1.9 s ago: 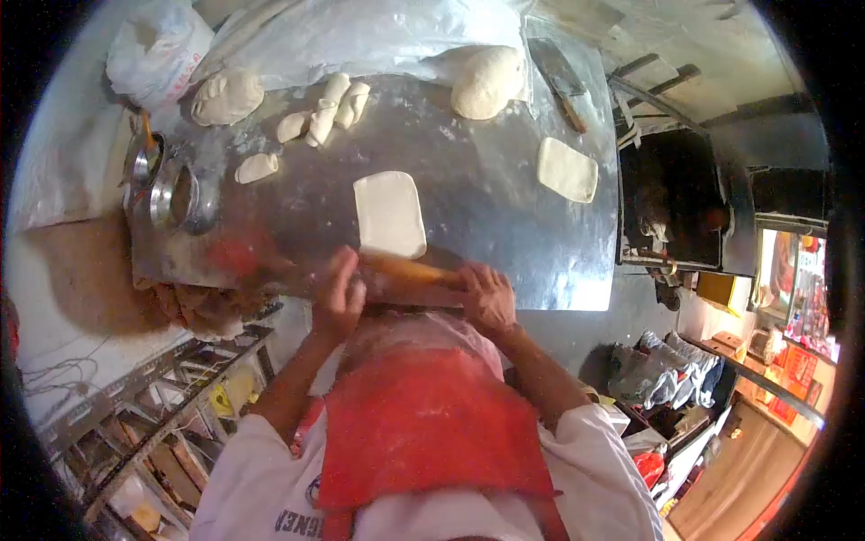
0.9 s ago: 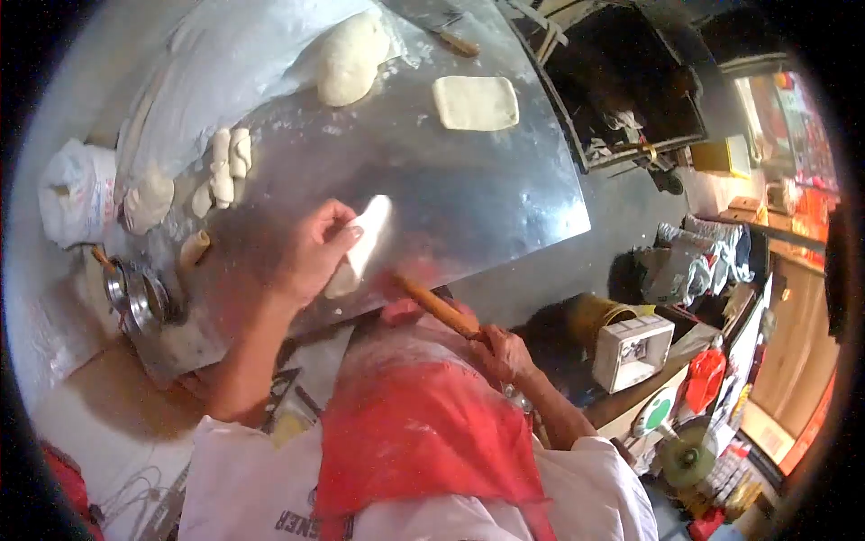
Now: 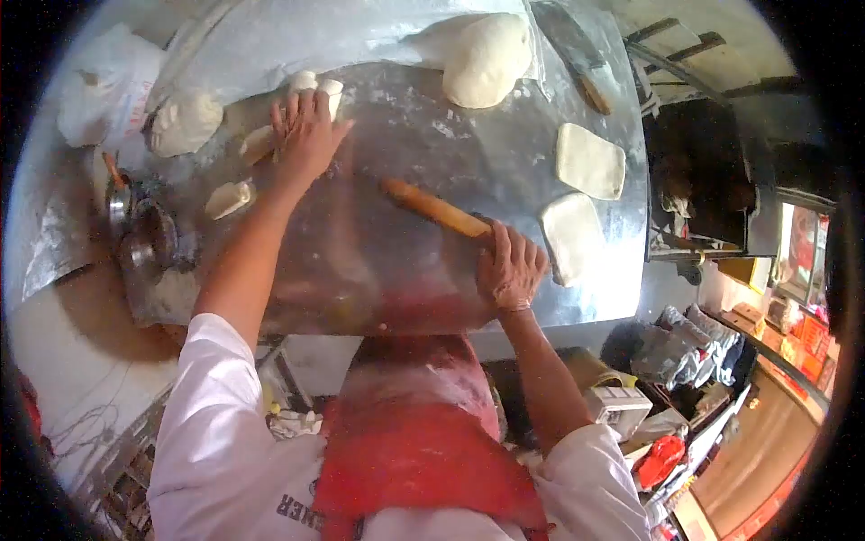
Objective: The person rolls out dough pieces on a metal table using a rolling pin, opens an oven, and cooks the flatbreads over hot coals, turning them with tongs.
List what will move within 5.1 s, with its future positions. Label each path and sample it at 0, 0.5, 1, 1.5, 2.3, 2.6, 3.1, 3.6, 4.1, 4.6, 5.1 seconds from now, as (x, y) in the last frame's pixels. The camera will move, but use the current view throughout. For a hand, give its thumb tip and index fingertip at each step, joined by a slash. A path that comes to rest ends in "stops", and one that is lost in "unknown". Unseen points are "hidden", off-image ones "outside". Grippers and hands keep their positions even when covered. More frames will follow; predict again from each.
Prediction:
wooden rolling pin: (451, 216) (469, 208) (473, 212) (438, 235) (394, 187) (407, 284) (387, 163) (375, 143) (375, 143) (365, 133) (465, 179)
white dough piece: (328, 100) (350, 161) (387, 247) (379, 238) (379, 238) (379, 238) (382, 240) (382, 227) (386, 237) (383, 245) hidden
left hand: (334, 117)/(323, 94) (347, 167)/(347, 133) (399, 254)/(385, 215) (373, 191)/(346, 161) (366, 150)/(352, 113) (383, 258)/(361, 209) (369, 288)/(370, 274) (367, 241)/(362, 226) (373, 237)/(375, 231) (375, 267)/(379, 252) (444, 237)/(430, 184)
right hand: (488, 252)/(497, 223) (498, 242)/(512, 213) (505, 254)/(520, 225) (491, 269)/(492, 243) (415, 198)/(419, 154) (433, 292)/(426, 263) (411, 237)/(416, 199) (391, 249)/(410, 240) (390, 242)/(411, 233) (391, 179)/(396, 150) (502, 229)/(514, 197)

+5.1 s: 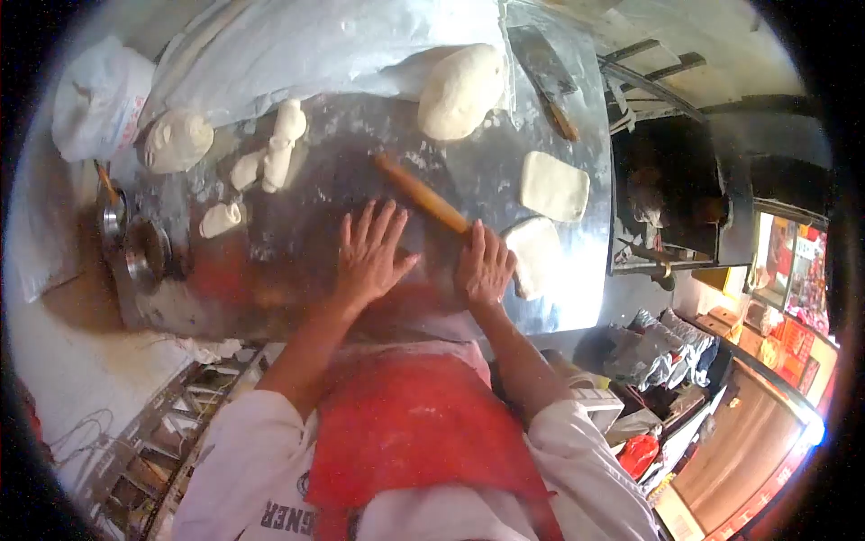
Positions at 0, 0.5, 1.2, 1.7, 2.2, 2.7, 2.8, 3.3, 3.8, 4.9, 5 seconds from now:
wooden rolling pin: (435, 206) (429, 219) (415, 225) (371, 277) (368, 278) (380, 288) (384, 290) (401, 314) (378, 253) (393, 268) (390, 229)
white dough piece: hidden hidden (365, 260) (365, 260) (365, 260) (365, 260) (366, 251) (379, 261) (385, 251) stops
left hand: (415, 259)/(403, 212) (422, 262)/(405, 218) (378, 248)/(345, 206) (353, 278)/(327, 234) (359, 281)/(335, 234) (367, 294)/(343, 252) (363, 264)/(341, 230) (384, 287)/(384, 272) (343, 224)/(325, 187) (375, 259)/(350, 216) (375, 217)/(350, 172)
right hand: (468, 250)/(479, 222) (464, 256)/(471, 226) (455, 256)/(459, 233) (397, 277)/(413, 236) (394, 283)/(413, 238) (412, 304)/(415, 272) (417, 303)/(414, 275) (438, 326)/(433, 300) (408, 251)/(420, 209) (419, 262)/(437, 217) (417, 218)/(431, 175)

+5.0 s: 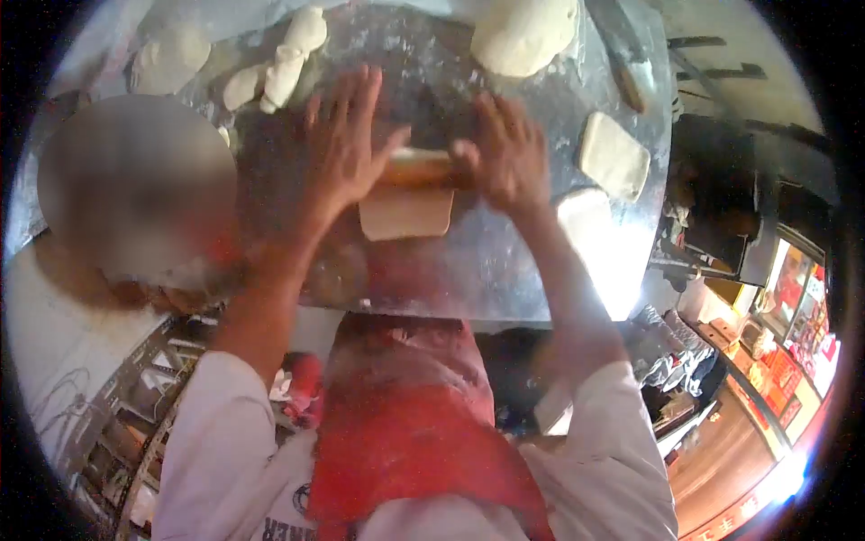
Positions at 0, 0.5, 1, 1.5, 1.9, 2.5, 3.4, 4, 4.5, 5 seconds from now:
wooden rolling pin: (422, 170) (427, 266) (420, 308) (395, 240) (396, 215) (407, 234) (512, 331) (460, 215) (465, 201) (477, 205)
white dough piece: (408, 197) (406, 192) (385, 208) (385, 208) (385, 208) (385, 208) (443, 220) (553, 143) stops
white dough piece: (281, 80) (281, 80) (281, 80) (281, 80) (281, 80) (281, 80) (281, 80) (306, 74) (340, 148) (394, 223)
left hand: (403, 153)/(379, 91) (380, 175)/(363, 145) (333, 252)/(333, 242) (362, 222)/(328, 166) (357, 203)/(328, 155) (388, 258)/(350, 197) (474, 181)/(474, 172) (311, 94)/(299, 60) (346, 156)/(339, 117) (391, 235)/(395, 198)
right hand: (459, 162)/(483, 112) (470, 286)/(470, 256) (472, 318)/(473, 298) (430, 215)/(451, 163) (429, 205)/(453, 150) (443, 235)/(462, 185) (508, 364)/(522, 352) (489, 257)/(504, 232) (490, 245)/(508, 221) (500, 257)/(521, 229)

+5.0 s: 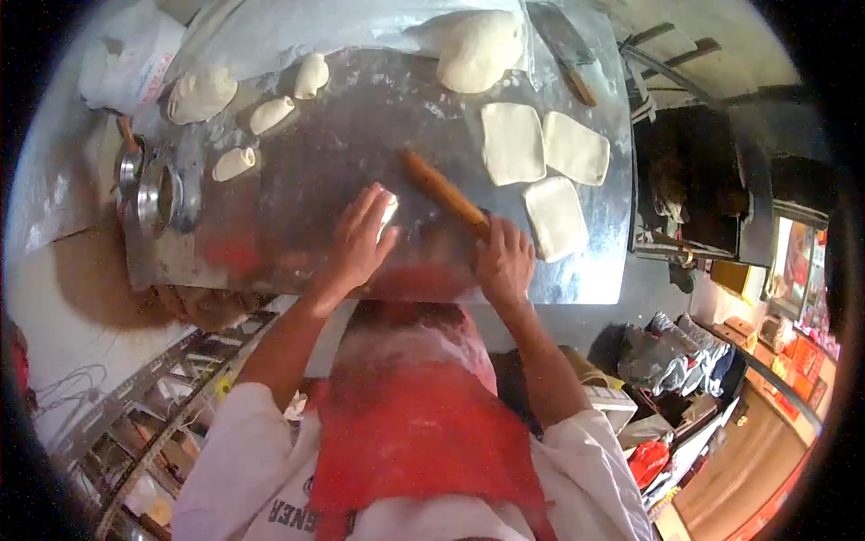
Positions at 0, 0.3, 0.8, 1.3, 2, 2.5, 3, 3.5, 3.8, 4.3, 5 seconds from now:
wooden rolling pin: (457, 203) (466, 210) (404, 202) (402, 163) (386, 148) (405, 91) (405, 91) (407, 89) (450, 169) (467, 198) (437, 193)
white dough piece: (384, 214) (382, 189) (357, 191) (357, 191) (366, 205) (374, 191) (379, 202) (378, 206) (378, 205) stops
left hand: (384, 228)/(385, 195) (397, 191)/(384, 154) (375, 164)/(369, 124) (385, 111)/(370, 78) (357, 257)/(352, 232) (361, 207)/(356, 182) (372, 188)/(377, 179) (379, 211)/(383, 189) (420, 203)/(412, 162) (426, 204)/(410, 165) (393, 196)/(369, 150)
right hand: (480, 245)/(494, 217) (488, 258)/(500, 233) (421, 213)/(435, 174) (419, 177)/(427, 141) (421, 197)/(420, 166) (385, 214)/(402, 203) (386, 206)/(404, 201) (439, 129)/(439, 100) (474, 222)/(486, 187) (499, 245)/(511, 221) (480, 238)/(485, 216)

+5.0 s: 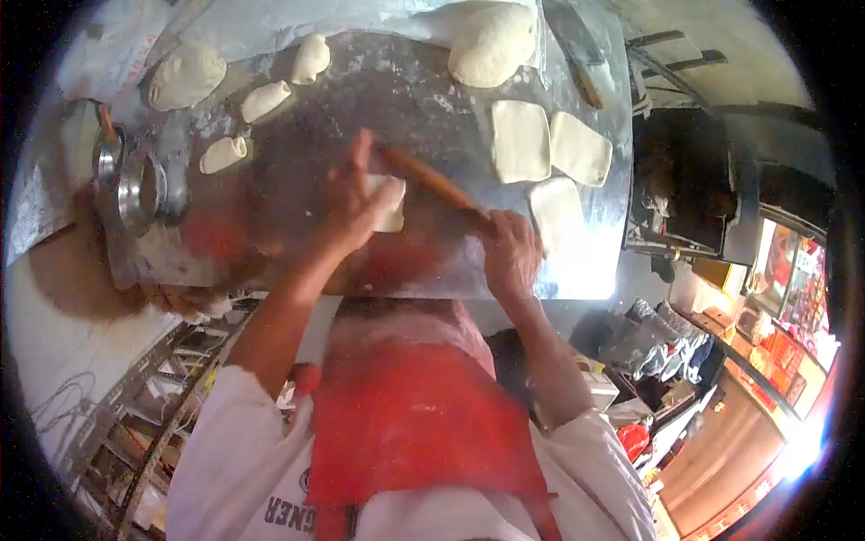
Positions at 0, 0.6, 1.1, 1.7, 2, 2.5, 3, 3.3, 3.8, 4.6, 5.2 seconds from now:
wooden rolling pin: (446, 192) (393, 215) (395, 188) (403, 165) (406, 238) (422, 265) (416, 267) (402, 194) (402, 221) (430, 277) (414, 291)
white dough piece: (387, 203) (387, 203) (387, 203) (387, 203) (387, 203) (367, 198) (393, 197) (393, 197) (393, 197) (385, 197) (389, 214)
left hand: (401, 193)/(376, 143) (365, 189)/(354, 140) (375, 159)/(362, 110) (390, 134)/(374, 90) (389, 245)/(376, 191) (352, 188)/(351, 180) (349, 207)/(342, 180) (364, 164)/(352, 125) (371, 204)/(355, 155) (355, 180)/(352, 149) (331, 231)/(331, 221)
right hand: (486, 238)/(493, 216) (416, 218)/(440, 176) (418, 185)/(439, 143) (424, 150)/(446, 107) (431, 256)/(439, 221) (454, 291)/(462, 255) (450, 292)/(458, 256) (432, 201)/(450, 161) (429, 225)/(454, 182) (453, 282)/(448, 256) (446, 309)/(455, 279)

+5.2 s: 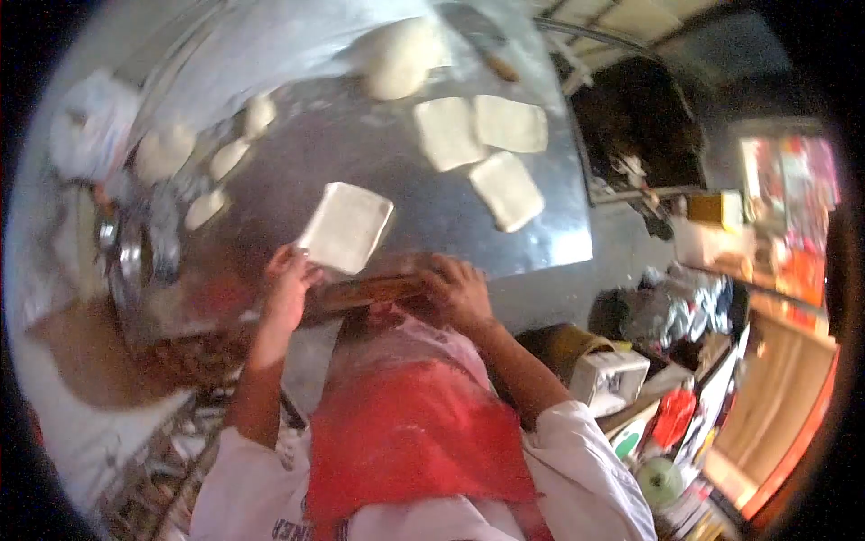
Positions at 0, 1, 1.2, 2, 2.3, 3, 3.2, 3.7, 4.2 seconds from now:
wooden rolling pin: (383, 291) (349, 275) (352, 284) (485, 266) (517, 219) (407, 242) (409, 207) (437, 157) (437, 157)
left hand: (296, 251)/(297, 244) (326, 298)/(310, 253) (325, 316)/(310, 273) (503, 232)/(508, 185) (535, 193)/(549, 156) (378, 306)/(384, 265) (386, 300)/(388, 261) (621, 246)/(633, 227) (640, 201)/(650, 187)
right hand: (420, 303)/(421, 272) (371, 307)/(381, 261) (389, 309)/(383, 274) (515, 301)/(522, 276) (542, 239)/(566, 220) (438, 287)/(449, 266) (451, 258)/(468, 228) (574, 352)/(578, 345) (645, 337)/(644, 332)

